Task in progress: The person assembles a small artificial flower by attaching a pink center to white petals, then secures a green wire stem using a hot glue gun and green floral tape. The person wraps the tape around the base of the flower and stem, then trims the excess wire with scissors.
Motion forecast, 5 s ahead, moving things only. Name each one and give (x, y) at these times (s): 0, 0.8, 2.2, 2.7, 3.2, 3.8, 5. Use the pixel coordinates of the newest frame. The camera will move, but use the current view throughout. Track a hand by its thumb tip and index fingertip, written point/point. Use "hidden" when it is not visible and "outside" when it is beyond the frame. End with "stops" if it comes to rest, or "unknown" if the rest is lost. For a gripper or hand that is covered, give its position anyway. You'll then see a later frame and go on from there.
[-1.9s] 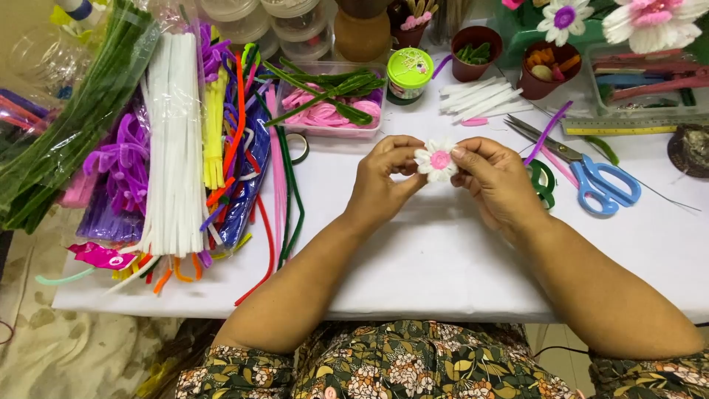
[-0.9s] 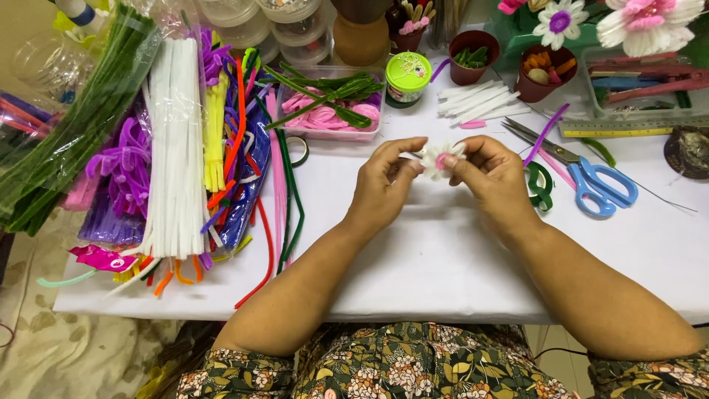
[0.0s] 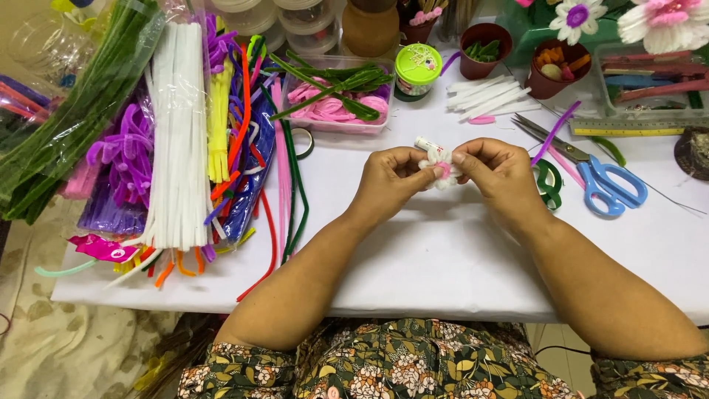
small white flower with pink center: (441, 168) (431, 145) (435, 162) (432, 161) (425, 165) (414, 190) (414, 190)
left hand: (437, 173)/(434, 166) (431, 156)/(432, 160) (436, 166)/(431, 166) (429, 163)/(423, 168) (417, 167)/(411, 153) (385, 181)/(407, 164) (404, 184)/(405, 179)
right hand: (452, 156)/(451, 157) (465, 145)/(466, 136) (445, 163)/(444, 164) (447, 160)/(447, 164) (440, 168)/(443, 162) (580, 115)/(578, 107) (601, 148)/(616, 137)

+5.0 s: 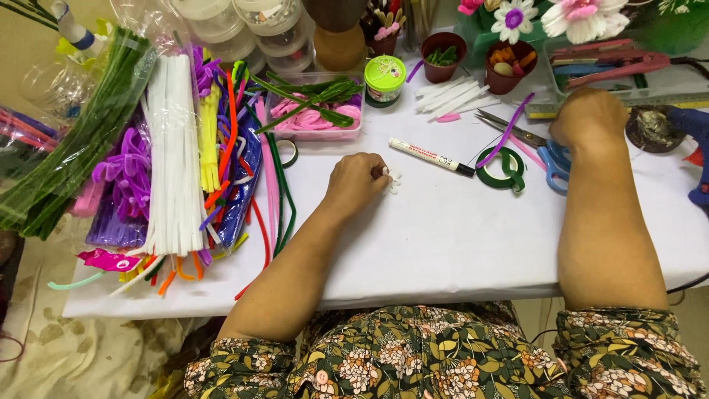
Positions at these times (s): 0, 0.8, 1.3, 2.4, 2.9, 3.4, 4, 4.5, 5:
small white flower with pink center: (391, 180) (391, 180) (391, 180) (391, 180) (387, 180) (396, 158) (401, 162) (403, 169) (415, 157)
short thin wire: hidden hidden hidden hidden hidden (509, 84) (416, 138) (408, 134) (431, 116)
long green floral wire: hidden (568, 122) hidden (483, 100) (478, 99) (493, 113) stops
short purple pipe cleaner: (508, 131) (508, 131) (429, 137) (431, 137) (440, 112) (438, 119) stops
left hand: (383, 179)/(384, 175) (378, 157)/(385, 141) (396, 152)/(408, 136) (383, 175)/(382, 155) (389, 174)/(387, 165) (387, 149)/(389, 147) (402, 152)/(402, 149) (405, 157)/(406, 156) (418, 165)/(411, 144)
right hand: (560, 131)/(573, 121) (612, 131)/(594, 124) (521, 154)/(507, 144) (489, 139)/(491, 139) (492, 108)/(503, 111) (523, 103)/(507, 104) (404, 157)/(407, 154) (416, 156)/(414, 158) (430, 140)/(428, 145)

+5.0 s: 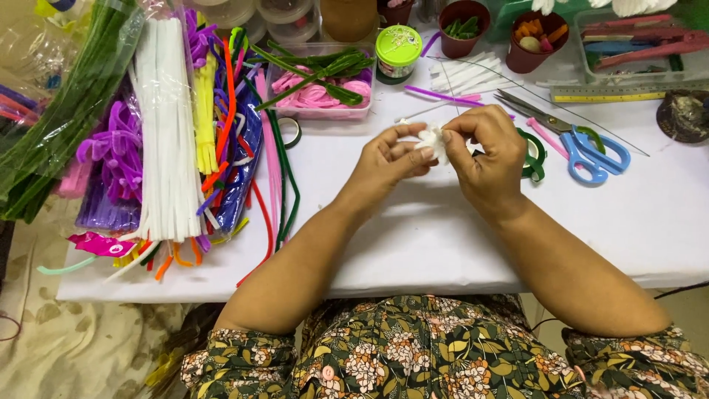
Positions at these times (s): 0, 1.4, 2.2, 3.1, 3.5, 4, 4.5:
small white flower with pink center: (433, 144) (430, 144) (429, 158) (422, 145) (424, 166) (426, 163) (420, 167)
short thin wire: (452, 98) (445, 116) (430, 116) (431, 123) (432, 131) (425, 126) hidden
left hand: (434, 151)/(425, 128) (430, 149)/(430, 141) (420, 149)/(403, 121) (422, 147)/(405, 124) (416, 156)/(406, 128) (418, 148)/(420, 136) (416, 152)/(413, 153)
right hand: (450, 124)/(446, 131) (438, 139)/(442, 145) (438, 148)/(434, 147) (437, 151)/(436, 146) (437, 149)/(430, 152) (438, 144)/(436, 147) (428, 152)/(431, 151)

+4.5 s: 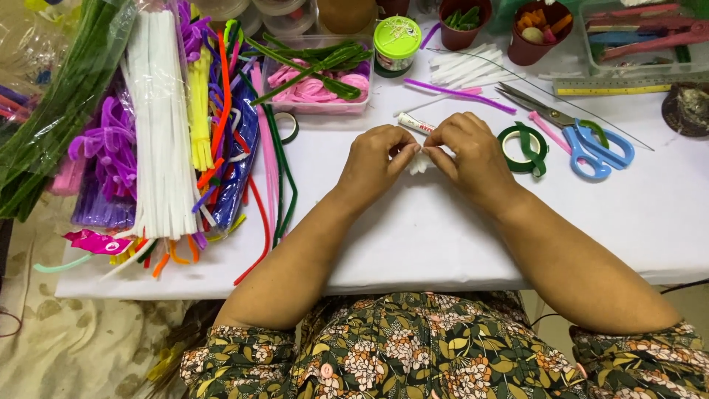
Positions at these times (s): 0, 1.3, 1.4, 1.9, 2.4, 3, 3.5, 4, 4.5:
small white flower with pink center: (420, 162) (419, 166) (419, 166) (417, 171) (412, 170) (411, 176) (409, 172) stops
short thin wire: hidden hidden hidden hidden hidden hidden hidden (412, 127) (425, 135)
left hand: (416, 146)/(413, 147) (408, 153)/(410, 153) (407, 153)/(410, 152) (406, 168)/(412, 144) (422, 174)/(407, 146) (400, 165)/(404, 150) (397, 164)/(403, 145) (396, 123)/(401, 117) (415, 139)/(423, 140)
right hand: (428, 146)/(431, 145) (430, 148)/(429, 147) (429, 147)/(428, 146) (423, 157)/(418, 149) (422, 164)/(412, 152) (415, 162)/(410, 160) (422, 157)/(418, 159) (433, 139)/(425, 140) (432, 142)/(429, 132)

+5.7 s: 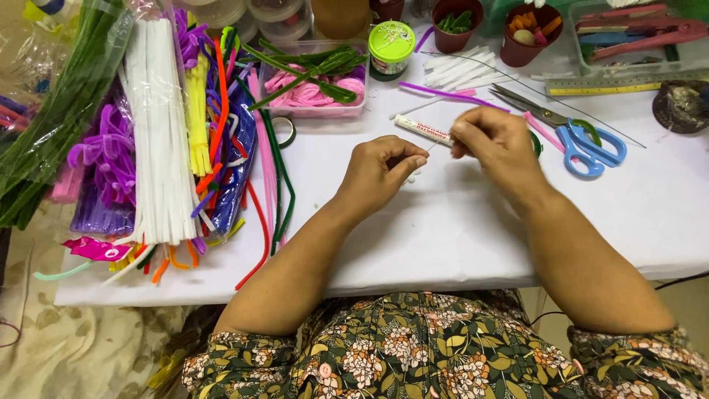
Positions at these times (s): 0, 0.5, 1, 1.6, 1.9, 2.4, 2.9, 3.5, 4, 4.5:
short thin wire: (436, 143) (437, 133) (444, 134) (452, 144) stops
blue hot glue gun: hidden outside outside (557, 188) stops
left hand: (424, 158)/(425, 154) (415, 151)/(415, 148) (419, 150)/(418, 152) (430, 155)/(427, 162) (430, 156)/(426, 164) (432, 157)/(427, 166) (432, 159)/(428, 169) stops

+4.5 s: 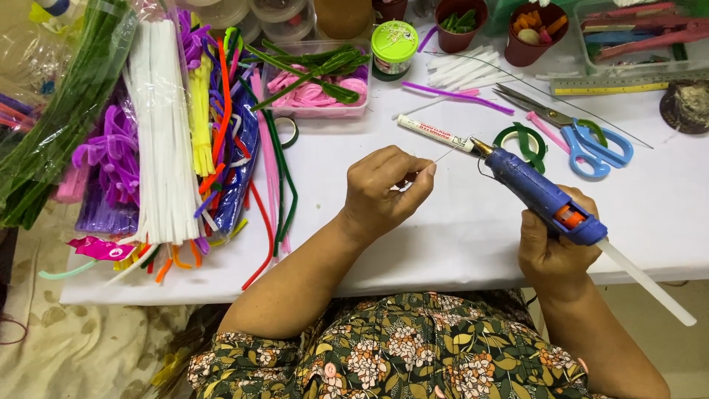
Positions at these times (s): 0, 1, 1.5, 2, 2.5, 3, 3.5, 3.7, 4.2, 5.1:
short thin wire: (451, 151) (442, 147) (440, 135) (424, 126) (428, 144) (433, 123) (412, 158) (410, 159) stops
left hand: (428, 164)/(423, 175) (424, 158)/(422, 167) (418, 151)/(418, 159) (412, 143)/(415, 147) (420, 148)/(417, 153) (376, 116)/(392, 121) (375, 165)/(381, 158) (376, 170)/(382, 160) (380, 169)/(385, 160) (389, 162)/(395, 165)

